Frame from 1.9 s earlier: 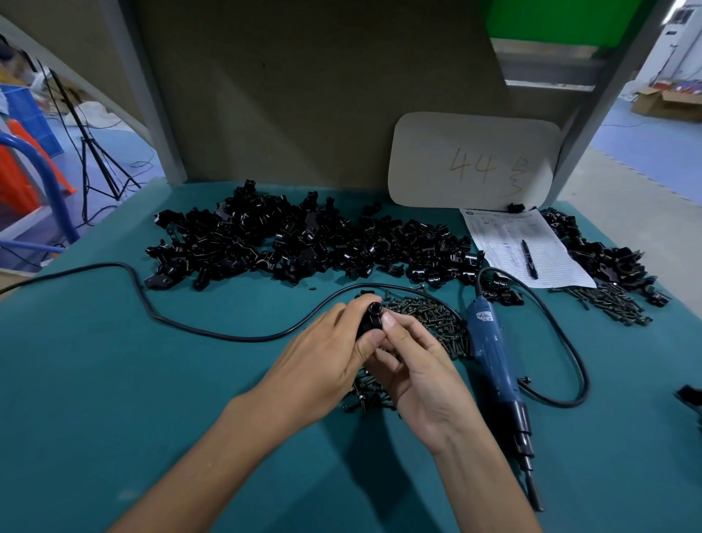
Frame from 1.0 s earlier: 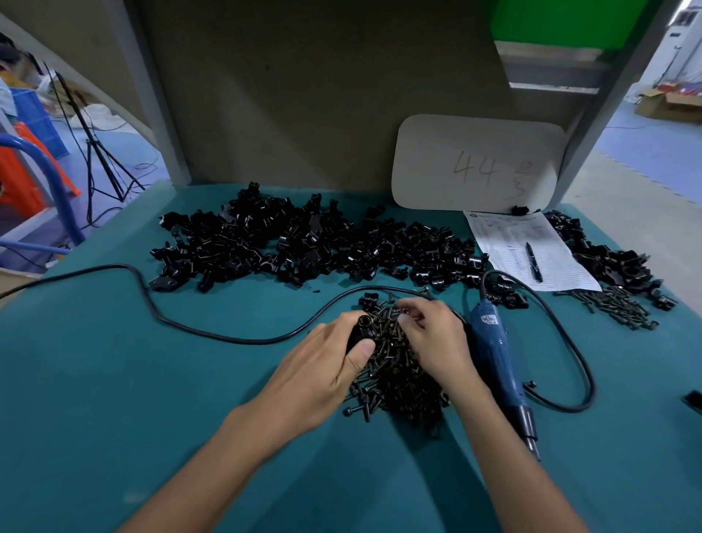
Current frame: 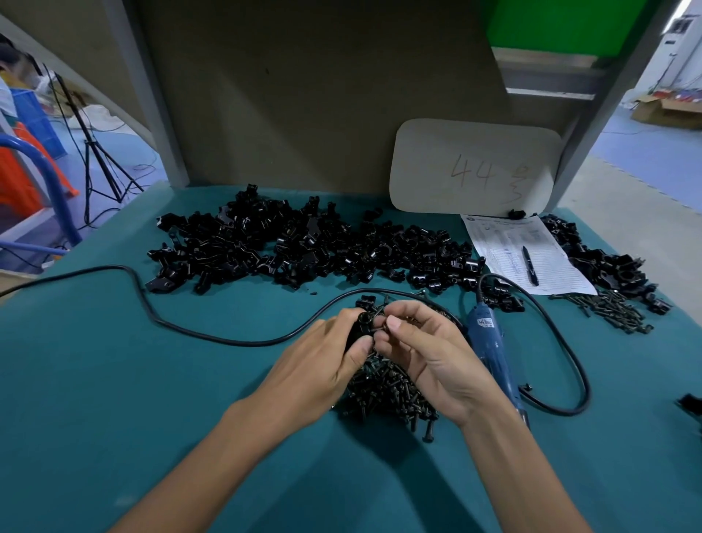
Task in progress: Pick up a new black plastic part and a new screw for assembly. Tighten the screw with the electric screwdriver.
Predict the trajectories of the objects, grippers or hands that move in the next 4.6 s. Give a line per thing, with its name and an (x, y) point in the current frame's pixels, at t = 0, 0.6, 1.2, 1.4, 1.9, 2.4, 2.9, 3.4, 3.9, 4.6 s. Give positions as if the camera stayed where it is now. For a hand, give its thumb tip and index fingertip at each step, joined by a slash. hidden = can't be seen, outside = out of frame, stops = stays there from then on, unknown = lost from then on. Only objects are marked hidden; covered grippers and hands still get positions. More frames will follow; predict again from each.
blue electric screwdriver: (501, 376) (501, 376) (495, 371) (505, 383) (491, 331) (483, 326) (480, 332) stops
black plastic clamp: (361, 329) (359, 328) (352, 327) (359, 330) (359, 333) (361, 336) (360, 345) (362, 348) (360, 338) (361, 342)
dark metal screw: (381, 320) (372, 326) hidden hidden hidden (376, 334) (375, 346) stops
left hand: (369, 338)/(368, 317) (371, 337)/(365, 315) (364, 332)/(358, 310) (372, 337)/(364, 312) (371, 341)/(365, 316) (370, 344)/(364, 325) (371, 349)/(363, 357) (369, 343)/(369, 357) (375, 343)/(372, 335) (375, 347)/(367, 344)
right hand: (386, 322)/(383, 311) (378, 328)/(376, 309) (466, 366)/(508, 338) (475, 363)/(500, 362) (532, 307)/(488, 314) (524, 307)/(483, 307) (524, 319)/(482, 315) (521, 326)/(487, 318) (523, 323)/(479, 312) (519, 328)/(474, 315)

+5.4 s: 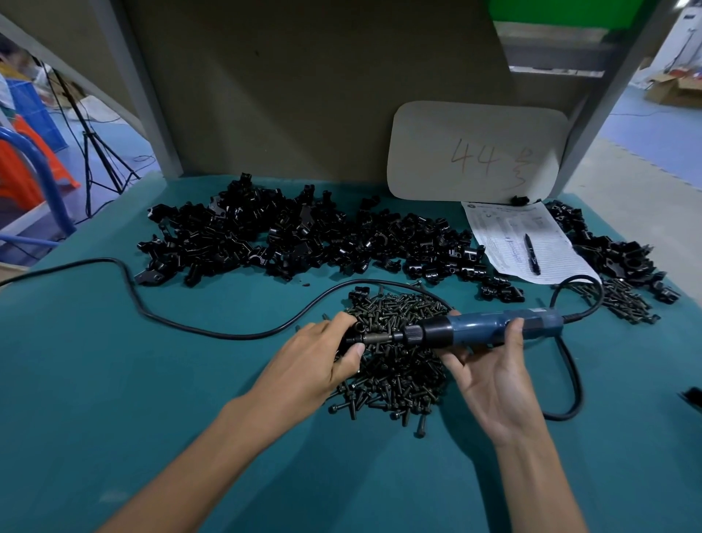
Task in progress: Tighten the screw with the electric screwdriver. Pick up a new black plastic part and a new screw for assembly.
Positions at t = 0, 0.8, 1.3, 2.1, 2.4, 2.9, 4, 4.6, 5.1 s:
blue electric screwdriver: (466, 330) (509, 321) (548, 381) (526, 388) (526, 388) (526, 388) (526, 388) (526, 388) (520, 370)
black plastic clamp: (350, 339) (354, 378) (316, 315) (303, 318) (308, 316) (326, 330) (343, 334) (351, 335) (342, 335)
dark metal screw: hidden hidden hidden hidden hidden (420, 307) (366, 329) (362, 328) (363, 341)
left hand: (363, 345)/(355, 340) (369, 342)/(370, 384) (336, 318)/(336, 326) (317, 315)/(321, 318) (319, 310)/(319, 324) (337, 325)/(328, 338) (355, 338)/(348, 335) (357, 345)/(343, 339) (354, 339)/(340, 334)
right hand: (515, 319)/(468, 307) (568, 307)/(523, 285) (521, 366)/(552, 335) (375, 309)/(375, 293) (390, 306)/(382, 305) (429, 299)/(418, 309) (372, 325)/(375, 315) (364, 322)/(376, 350) (454, 308)/(464, 316)

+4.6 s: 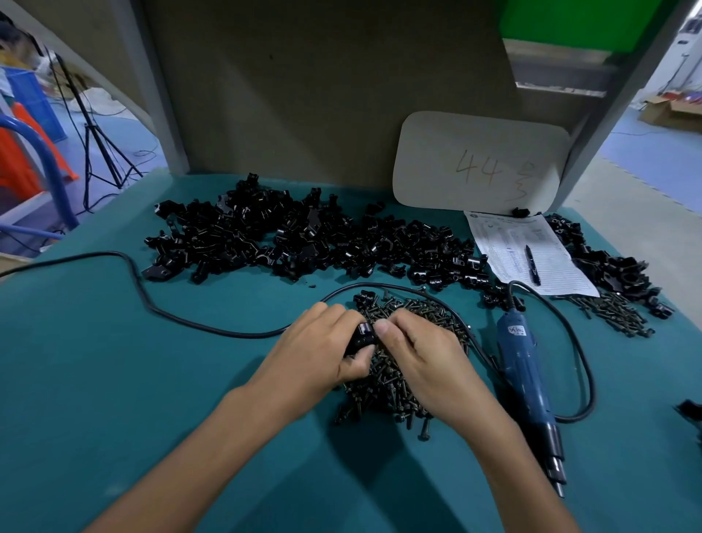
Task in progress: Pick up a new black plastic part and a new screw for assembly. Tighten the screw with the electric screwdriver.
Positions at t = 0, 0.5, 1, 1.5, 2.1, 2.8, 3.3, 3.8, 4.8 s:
blue electric screwdriver: (532, 396) (524, 378) (518, 366) (473, 343) (468, 345) (460, 340) (461, 338) (456, 337) (449, 339)
black plastic clamp: (361, 337) (352, 336) (346, 359) (349, 370) (348, 366) (342, 373) (335, 366) stops
dark metal screw: (374, 331) (373, 343) (371, 354) (370, 363) (368, 363) (361, 368) hidden hidden hidden
left hand: (368, 347)/(352, 341) (365, 341)/(349, 336) (358, 357)/(347, 352) (358, 370)/(349, 363) (353, 363)/(339, 369) (353, 367)/(334, 378) (347, 354)/(326, 373) (366, 367)/(336, 362) (359, 364)/(343, 358)
right hand: (376, 324)/(387, 353) (462, 314)/(470, 322) (533, 331)/(521, 338) (508, 311)/(491, 319) (504, 318)/(492, 321) (493, 323)/(477, 316) (485, 332)/(464, 308) (496, 313)/(467, 314) (478, 313)/(461, 318)

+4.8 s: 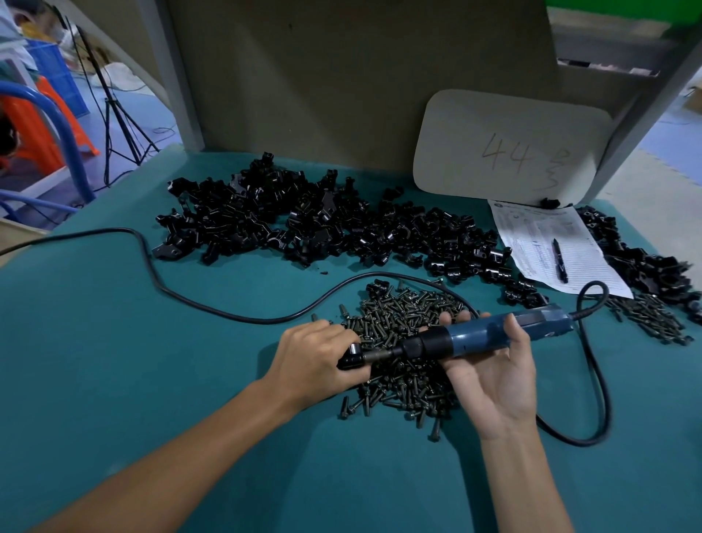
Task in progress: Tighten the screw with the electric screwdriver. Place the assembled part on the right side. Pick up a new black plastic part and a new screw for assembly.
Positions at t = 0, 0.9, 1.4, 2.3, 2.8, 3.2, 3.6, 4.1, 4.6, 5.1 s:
blue electric screwdriver: (467, 337) (493, 328) (518, 376) (523, 398) stops
black plastic clamp: (350, 357) (340, 355) (376, 339) outside outside stops
black plastic clamp: hidden hidden hidden hidden hidden hidden (300, 250) (294, 234) (331, 286) (350, 314)
small black plastic clamp piece: hidden hidden hidden hidden hidden hidden hidden (434, 251) (398, 319) (386, 316)
left hand: (369, 357)/(352, 350) (364, 351)/(339, 359) (403, 331)/(374, 334) (527, 367)/(524, 330) (310, 267)/(307, 262) (284, 264)/(280, 234) (310, 261)/(302, 245) (281, 218)/(302, 229) (353, 306)/(342, 266) (381, 330)/(383, 301)
right hand: (501, 311)/(481, 316) (545, 307)/(502, 300) (495, 375)/(523, 375) outside (576, 308)/(584, 304) (431, 270)/(424, 257) (458, 269)/(444, 260) (437, 244)/(426, 259) (400, 316)/(385, 316) (388, 307)/(389, 292)

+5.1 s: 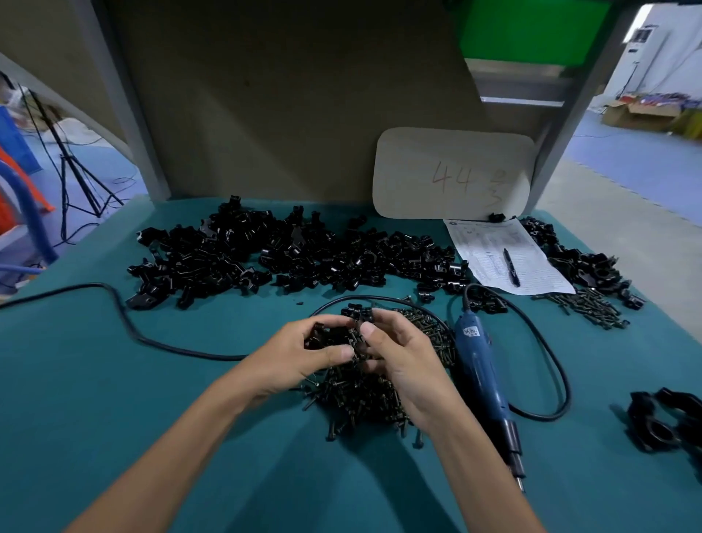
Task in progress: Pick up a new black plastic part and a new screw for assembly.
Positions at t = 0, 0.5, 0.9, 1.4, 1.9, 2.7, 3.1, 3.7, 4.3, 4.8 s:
black plastic clamp: (327, 337) (328, 322) (315, 327) (332, 331) (333, 329) (347, 326) (349, 325) (341, 324) (331, 321) (347, 315)
small black plastic clamp piece: (360, 335) (353, 322) (356, 321) (354, 320) (355, 317) (356, 316) (356, 315) (347, 314) (336, 311) (352, 304)
left hand: (356, 349)/(355, 322) (337, 325)/(334, 312) (332, 339)/(336, 317) (349, 331)/(347, 304) (350, 327)/(353, 305) (358, 334)/(364, 307) (361, 332)/(363, 308) (348, 331)/(349, 311) (338, 326)/(337, 309) (355, 319)/(352, 299)
right hand: (360, 326)/(360, 312) (356, 331)/(356, 317) (355, 330)/(361, 310) (363, 326)/(350, 308) (362, 327)/(355, 313) (362, 329)/(359, 319) (365, 330)/(362, 320) (372, 335)/(366, 324) (371, 375)/(368, 370) (396, 337)/(382, 324)

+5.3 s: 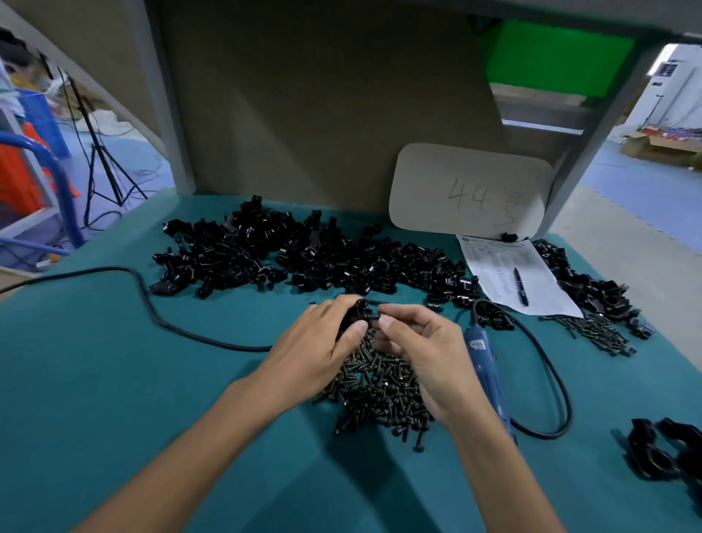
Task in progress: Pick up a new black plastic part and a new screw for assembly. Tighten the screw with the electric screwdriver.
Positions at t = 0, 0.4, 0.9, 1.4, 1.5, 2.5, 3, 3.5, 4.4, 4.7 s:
blue electric screwdriver: (493, 390) (493, 390) (493, 390) (493, 390) (486, 386) (463, 354) (454, 345) (452, 348) stops
black plastic clamp: (356, 316) (362, 318) (360, 321) (354, 320) (342, 330) (354, 361) (343, 353) (345, 360) stops
small black plastic clamp piece: (362, 307) (367, 310) (365, 312) (360, 314) (348, 323) (359, 353) (350, 345) (353, 351) stops
dark metal screw: (375, 318) (374, 319) (373, 324) hidden hidden (371, 361) (356, 352) (359, 360) stops
left hand: (364, 321)/(364, 303) (367, 326)/(366, 306) (365, 329)/(366, 312) (358, 328)/(356, 311) (350, 335)/(348, 320) (359, 365)/(359, 349) (351, 354)/(351, 346) (353, 362)/(353, 348) stops
right hand: (381, 318)/(378, 307) (376, 317)/(376, 321) (377, 324)/(372, 323) (434, 324)/(444, 320) (458, 374)/(493, 347) (498, 334)/(477, 340) (491, 332)/(465, 332) (483, 331)/(456, 337) stops

